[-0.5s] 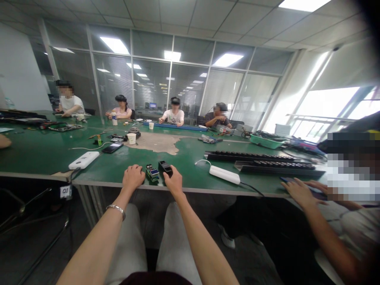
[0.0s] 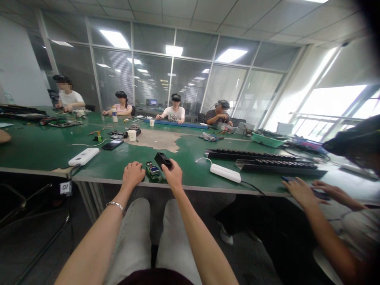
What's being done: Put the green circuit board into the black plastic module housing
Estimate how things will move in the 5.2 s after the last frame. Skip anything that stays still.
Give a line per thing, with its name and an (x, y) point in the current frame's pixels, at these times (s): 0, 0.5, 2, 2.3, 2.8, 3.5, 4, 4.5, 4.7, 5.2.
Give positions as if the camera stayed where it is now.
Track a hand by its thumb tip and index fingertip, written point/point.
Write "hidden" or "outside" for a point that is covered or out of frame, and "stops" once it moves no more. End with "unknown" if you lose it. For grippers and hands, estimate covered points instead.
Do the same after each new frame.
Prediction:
black plastic module housing: (163, 161) (151, 166) (167, 168) (167, 168) (159, 159) (152, 168) (153, 163) (165, 165) stops
right hand: (163, 166)/(169, 159) (152, 171)/(156, 162) (167, 172)/(171, 164) (167, 173)/(171, 164) (159, 162)/(164, 157) (152, 173)/(155, 164) (152, 168)/(157, 160) (167, 168)/(170, 161) (167, 170)/(170, 162) (167, 171)/(171, 163)

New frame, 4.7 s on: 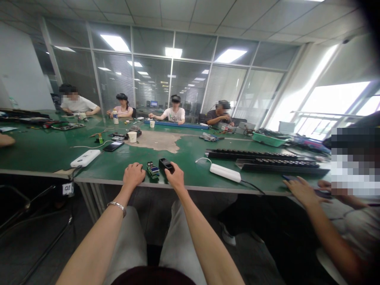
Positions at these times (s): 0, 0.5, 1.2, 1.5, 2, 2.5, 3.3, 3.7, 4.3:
black plastic module housing: (166, 166) (167, 168) (152, 164) (152, 168) (153, 166) (167, 164) (166, 167) (163, 159) (152, 165)
right hand: (167, 170)/(170, 162) (167, 171)/(171, 163) (152, 167)/(156, 160) (152, 172)/(155, 164) (153, 169)/(157, 161) (168, 167)/(172, 160) (167, 171)/(171, 163) (164, 163)/(169, 158) (153, 169)/(157, 161)

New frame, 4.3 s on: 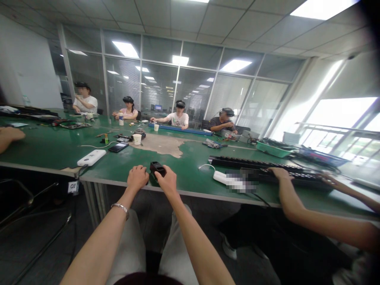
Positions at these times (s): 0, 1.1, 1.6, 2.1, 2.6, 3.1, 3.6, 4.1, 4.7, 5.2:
black plastic module housing: (157, 169) (171, 167) (170, 172) (171, 172) (159, 166) (157, 169) (157, 174) (164, 162) (169, 170) (170, 171)
right hand: (157, 172)/(162, 165) (172, 171)/(176, 164) (172, 176)/(175, 168) (172, 175)/(176, 168) (161, 168)/(165, 162) (158, 174)/(162, 166) (156, 179)/(161, 169) (164, 168)/(169, 161) (170, 175)/(174, 167) (171, 174)/(176, 167)

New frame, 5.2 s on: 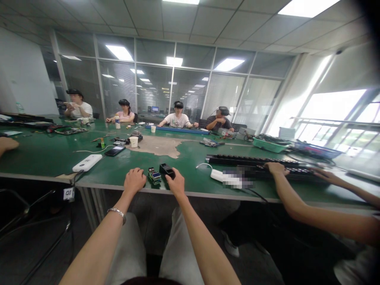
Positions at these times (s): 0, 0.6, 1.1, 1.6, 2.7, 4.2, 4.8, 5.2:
black plastic module housing: (167, 172) (155, 167) (154, 167) (154, 171) (159, 162) (169, 162) (158, 159) (156, 163)
left hand: (144, 175)/(144, 172) (144, 175)/(144, 171) (144, 174)/(144, 170) (145, 172)/(145, 167) (158, 175)/(151, 156) (157, 174)/(150, 155) stops
right hand: (168, 175)/(172, 168) (156, 168)/(161, 162) (154, 170)/(159, 163) (156, 176)/(158, 166) (160, 169)/(163, 160) (169, 167)/(175, 162) (158, 166)/(162, 159) (157, 171)/(159, 162)

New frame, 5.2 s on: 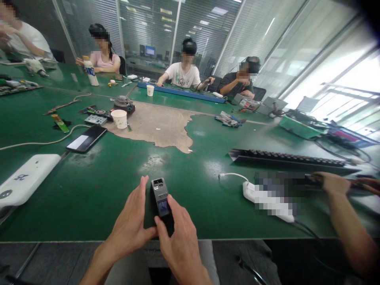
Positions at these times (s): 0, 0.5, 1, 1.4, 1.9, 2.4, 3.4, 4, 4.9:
black plastic module housing: (160, 197) (168, 192) (186, 192) (184, 195) (178, 190) (164, 194) (165, 201) (185, 192) (184, 193)
right hand: (163, 219)/(167, 196) (170, 213)/(182, 190) (188, 209)/(196, 191) (186, 212)/(193, 193) (181, 209)/(190, 189) (163, 211)/(173, 190) (165, 218)/(174, 197) (187, 210)/(196, 193) (187, 208)/(195, 191)

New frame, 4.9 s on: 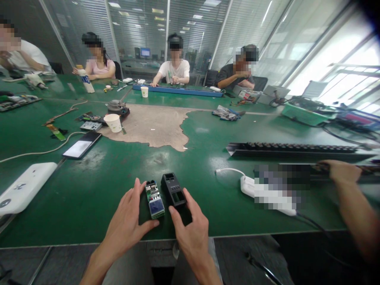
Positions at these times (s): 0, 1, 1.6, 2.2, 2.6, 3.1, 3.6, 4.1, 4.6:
black plastic module housing: (173, 192) (152, 195) (152, 196) (174, 189) (174, 192) (164, 189) (152, 195) (152, 200) (156, 194)
right hand: (175, 207)/(184, 189) (153, 216)/(161, 194) (154, 217)/(162, 195) (177, 206)/(184, 189) (177, 207)/(184, 189) (168, 208)/(178, 189) (153, 214)/(162, 194) (152, 223)/(161, 197) (158, 214)/(170, 191)

